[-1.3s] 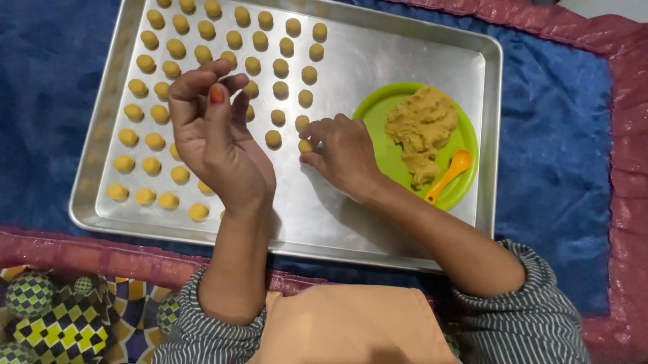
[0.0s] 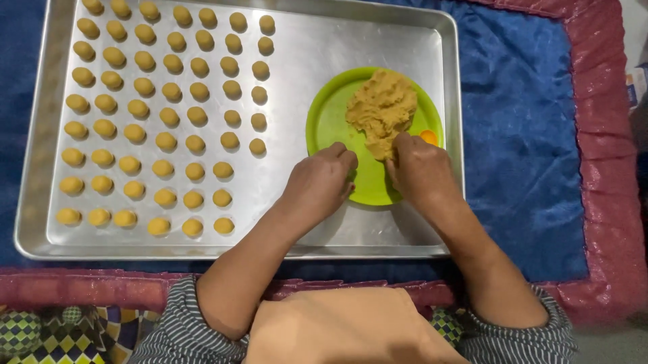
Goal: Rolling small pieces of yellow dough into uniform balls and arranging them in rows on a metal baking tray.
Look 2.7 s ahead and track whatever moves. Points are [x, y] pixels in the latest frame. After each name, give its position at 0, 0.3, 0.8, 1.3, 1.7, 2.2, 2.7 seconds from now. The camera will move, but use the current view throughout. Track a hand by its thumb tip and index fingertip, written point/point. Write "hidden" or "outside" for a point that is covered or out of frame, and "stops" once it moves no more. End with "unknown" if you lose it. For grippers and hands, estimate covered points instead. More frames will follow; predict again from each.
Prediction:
small piece of yellow dough: hidden [399, 147] [396, 122] [404, 151] [396, 136] [354, 129] [323, 142]
left hand: [346, 187]/[350, 172] [345, 188]/[349, 172] [347, 187]/[350, 170] [350, 182]/[348, 169] [351, 180]/[348, 166] [304, 106]/[325, 93] [316, 94]/[343, 97]
right hand: [390, 159]/[401, 155] [402, 149]/[402, 136] [401, 127]/[392, 111] [407, 160]/[406, 144] [398, 132]/[394, 126] [374, 134]/[344, 117] [378, 119]/[380, 112]

